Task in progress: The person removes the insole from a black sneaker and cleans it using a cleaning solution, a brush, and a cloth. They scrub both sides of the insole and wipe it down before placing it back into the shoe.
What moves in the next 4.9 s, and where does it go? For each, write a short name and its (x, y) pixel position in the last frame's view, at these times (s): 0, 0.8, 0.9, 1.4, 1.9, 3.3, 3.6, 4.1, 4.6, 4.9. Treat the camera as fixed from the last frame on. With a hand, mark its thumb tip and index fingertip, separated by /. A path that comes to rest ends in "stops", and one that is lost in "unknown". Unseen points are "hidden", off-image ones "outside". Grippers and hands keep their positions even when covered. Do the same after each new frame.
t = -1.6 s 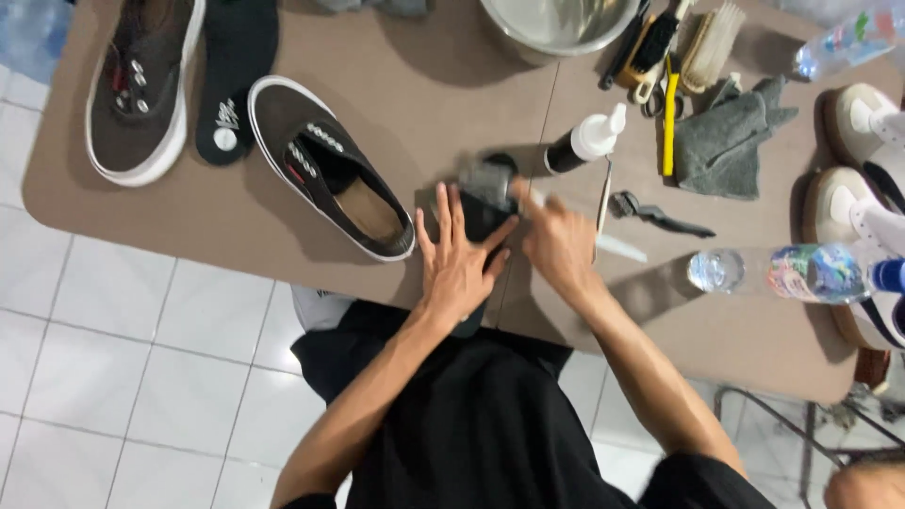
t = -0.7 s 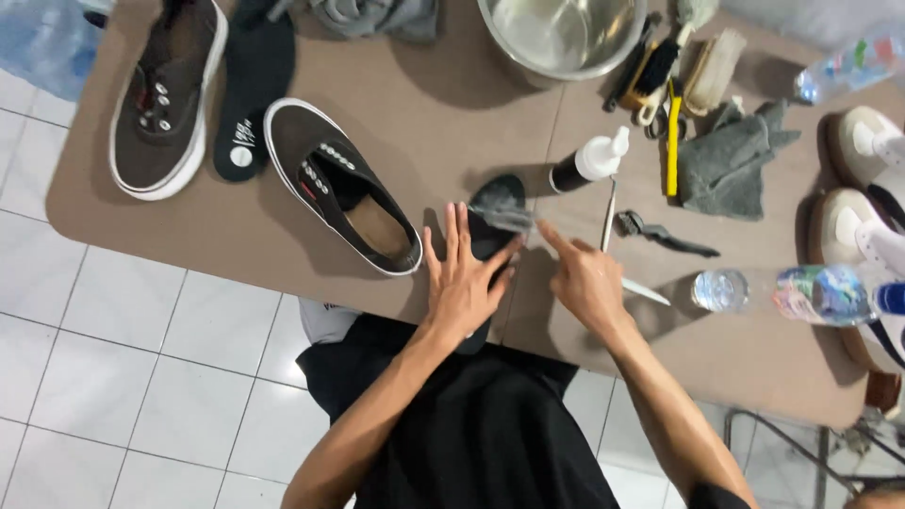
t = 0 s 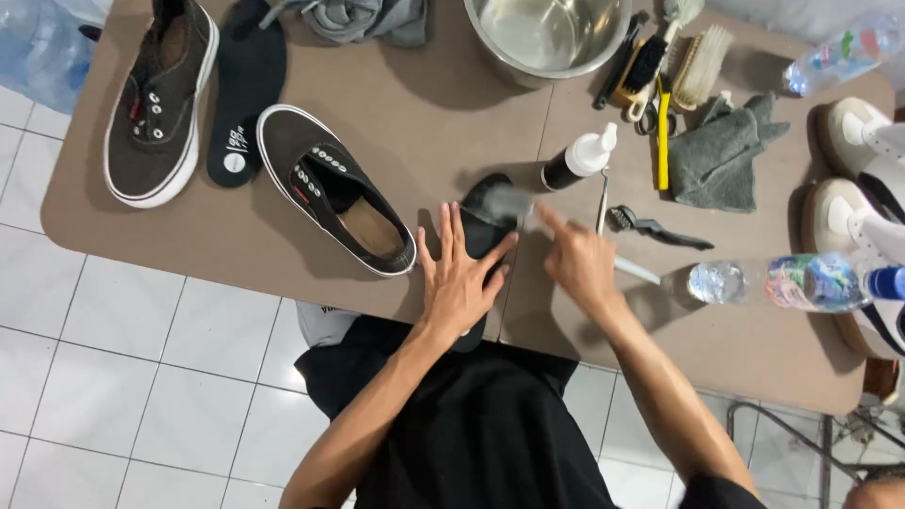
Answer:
grey long-handled brush: (568, 238) (629, 28) (621, 23) (665, 1) (632, 170) (552, 233) (545, 229) (563, 241) (733, 182) (717, 202)
left hand: (508, 265)/(517, 235) (445, 336)/(458, 320) (355, 357)/(379, 352) (350, 310)/(298, 298) (436, 337)/(432, 339) (495, 280)/(486, 234) (496, 280)/(486, 236) (496, 280)/(488, 236) (487, 238)/(474, 220) (360, 37)/outside
right hand: (566, 244)/(537, 207) (600, 33)/outside (594, 26)/outside (634, 10)/outside (622, 180)/(591, 144) (546, 237)/(511, 205) (534, 239)/(505, 209) (559, 249)/(530, 220) (723, 194)/(767, 133) (698, 207)/(706, 174)

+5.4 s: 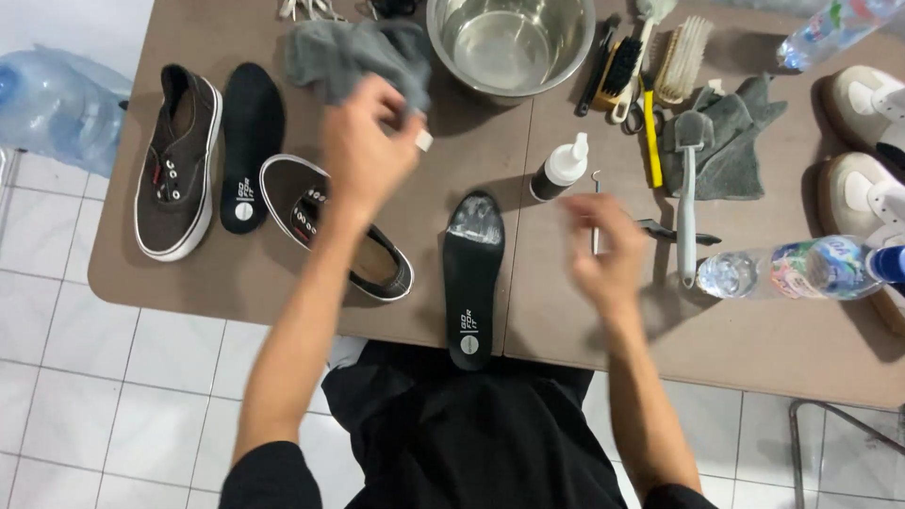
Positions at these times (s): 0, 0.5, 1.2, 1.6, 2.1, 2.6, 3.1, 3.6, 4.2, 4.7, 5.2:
large grey microfiber cloth: (361, 64) (392, 131) (398, 138) (403, 144) (396, 143) (415, 151) (406, 156) (398, 148) (397, 150) (401, 160) (408, 158)
left hand: (418, 115)/(401, 113) (499, 297)/(460, 251) (498, 289)/(458, 245) stops
right hand: (578, 218)/(563, 206) (467, 231)/(453, 214) (512, 227)/(486, 224) (501, 212)/(488, 212) (470, 234)/(460, 222) (493, 257)/(488, 255) (490, 237)/(484, 247) (473, 209)/(470, 211) (465, 229)/(456, 234) (480, 234)/(478, 241) (497, 249)/(493, 254)

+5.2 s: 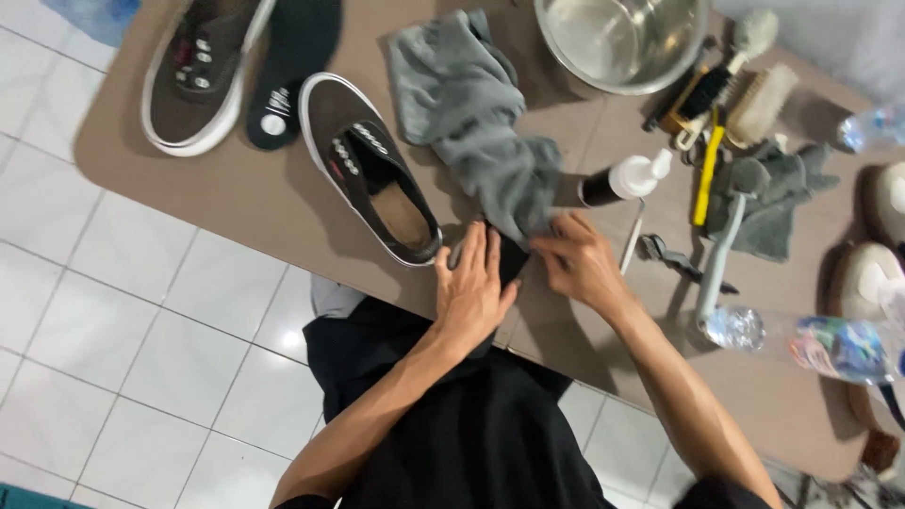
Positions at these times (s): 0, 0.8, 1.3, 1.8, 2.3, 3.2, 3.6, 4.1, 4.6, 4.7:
large grey microfiber cloth: (474, 120) (477, 122) (477, 119) (465, 111) (466, 106) (464, 72) stops
left hand: (518, 282)/(496, 233) (518, 281)/(497, 232) (520, 279)/(497, 230) (519, 281)/(498, 231) (517, 280)/(495, 232) (534, 259)/(520, 223) (521, 257)/(516, 230) (505, 233)/(516, 220) (507, 225)/(505, 207) (510, 229)/(514, 211)
right hand: (537, 242)/(532, 246) (551, 241)/(542, 238) (536, 254)/(519, 236) (538, 225)/(515, 208) (512, 213)/(496, 190) (752, 270)/(699, 299) (685, 278)/(688, 264) (650, 254)/(659, 240) (600, 268)/(607, 251) (571, 262)/(587, 238)

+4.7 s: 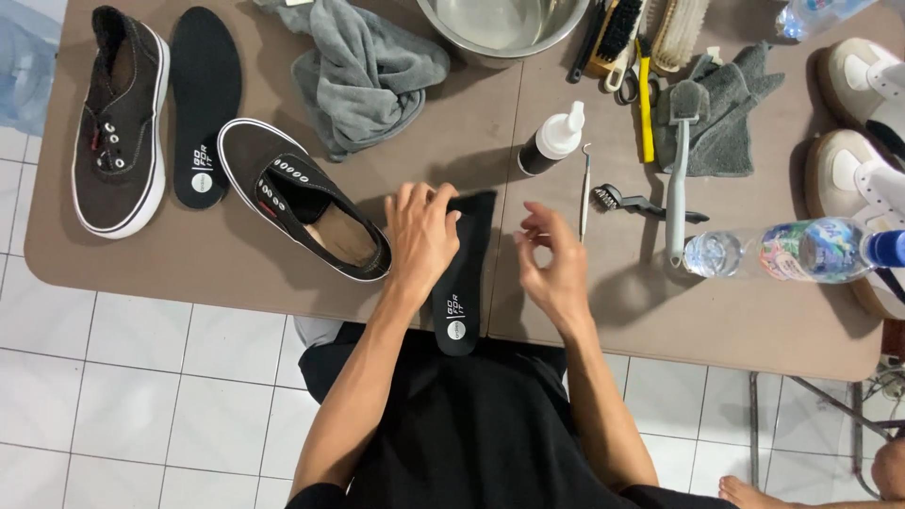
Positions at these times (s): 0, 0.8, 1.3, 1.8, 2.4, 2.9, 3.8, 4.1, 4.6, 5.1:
black insole with white logo: (462, 266) (480, 263) (482, 254) (468, 257) (465, 248) (459, 253) (460, 244) stops
black and white pump bottle: (553, 140) (553, 140) (553, 140) (553, 140) (553, 140) (553, 140) (510, 272) (503, 271) (525, 266) (522, 252)
left hand: (454, 218)/(453, 200) (473, 229)/(457, 215) (471, 219)/(480, 243) (406, 187)/(502, 199) (447, 210)/(444, 226) (431, 278)/(436, 276) (437, 267)/(452, 274) (438, 271)/(453, 281) stops
right hand: (517, 236)/(525, 208) (510, 237)/(507, 239) (509, 225)/(508, 228) (497, 258)/(492, 272) (496, 264)/(489, 255) (543, 191)/(568, 164) (491, 297)/(484, 243) (488, 293)/(475, 247) (505, 289)/(495, 239) (507, 279)/(495, 232)

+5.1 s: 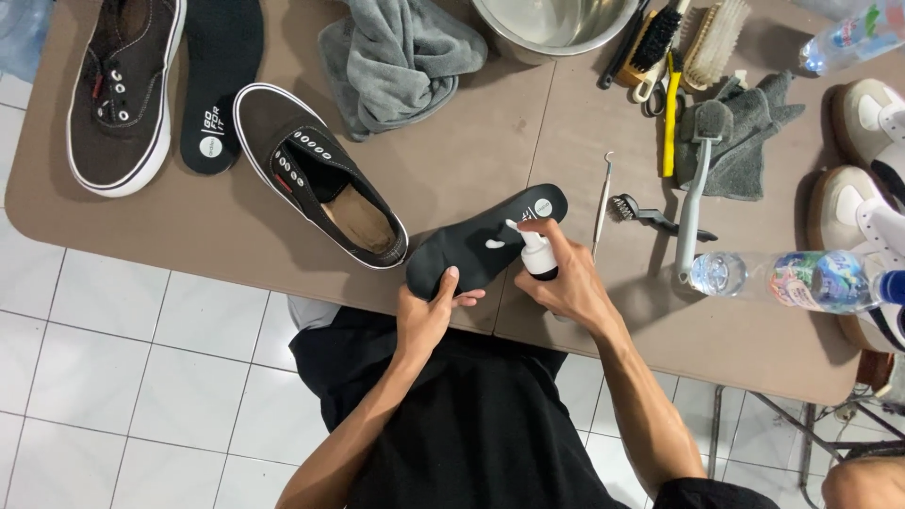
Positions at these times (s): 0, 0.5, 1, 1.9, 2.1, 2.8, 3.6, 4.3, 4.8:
black insole with white logo: (484, 243) (483, 243) (490, 249) (488, 250) (495, 254) stops
grey long-handled brush: (697, 188) (697, 188) (697, 188) (699, 187) (699, 185) (590, 272) (570, 257) (588, 257) (598, 252)
black and white pump bottle: (537, 254) (594, 229) (582, 111) (573, 121) stops
left hand: (456, 267)/(471, 277) (457, 264)/(471, 273) (462, 282)/(467, 289) (468, 278)/(465, 282) (466, 285)/(447, 264) (486, 306)/(469, 241) (489, 309)/(456, 232) stops
right hand: (524, 281)/(518, 232) (566, 238)/(592, 181) (549, 110)/(623, 65) (698, 167)/(711, 153) (695, 181)/(714, 160) (569, 266)/(550, 253) (560, 257)/(528, 248) (563, 276)/(556, 268) (587, 269)/(584, 265)

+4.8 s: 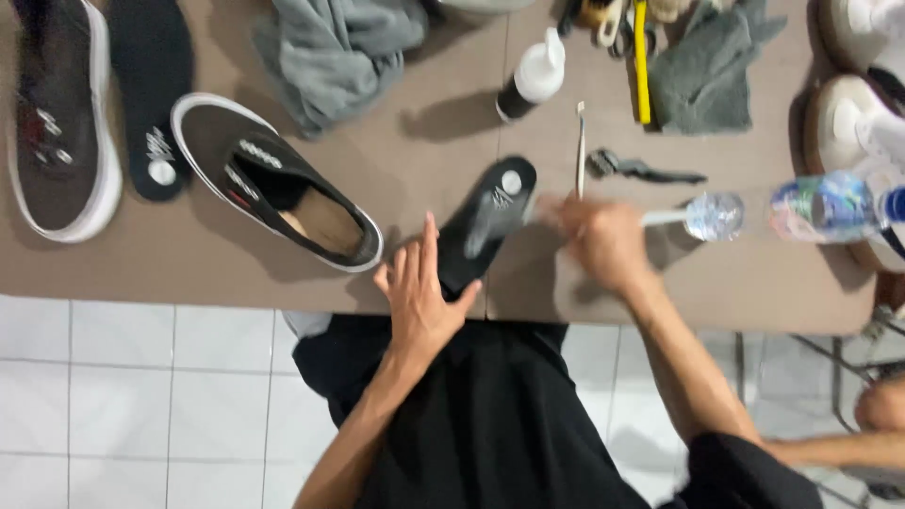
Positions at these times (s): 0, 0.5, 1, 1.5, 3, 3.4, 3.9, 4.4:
grey long-handled brush: (583, 215) (585, 183) (574, 194) (572, 198) (551, 213) (567, 204) (584, 200) (559, 192)
left hand: (475, 287)/(427, 219) (477, 291)/(429, 221) (477, 288)/(426, 218) (478, 289)/(425, 219) (477, 285)/(405, 216) (476, 284)/(407, 217) (476, 284)/(410, 215) (475, 285)/(438, 222)
right hand: (574, 234)/(570, 231) (552, 210)/(533, 202) (549, 204)/(541, 207) (543, 203)/(517, 194) (526, 232)/(503, 217) (541, 222)/(516, 195) (528, 201)/(524, 194) (521, 217)/(513, 212)

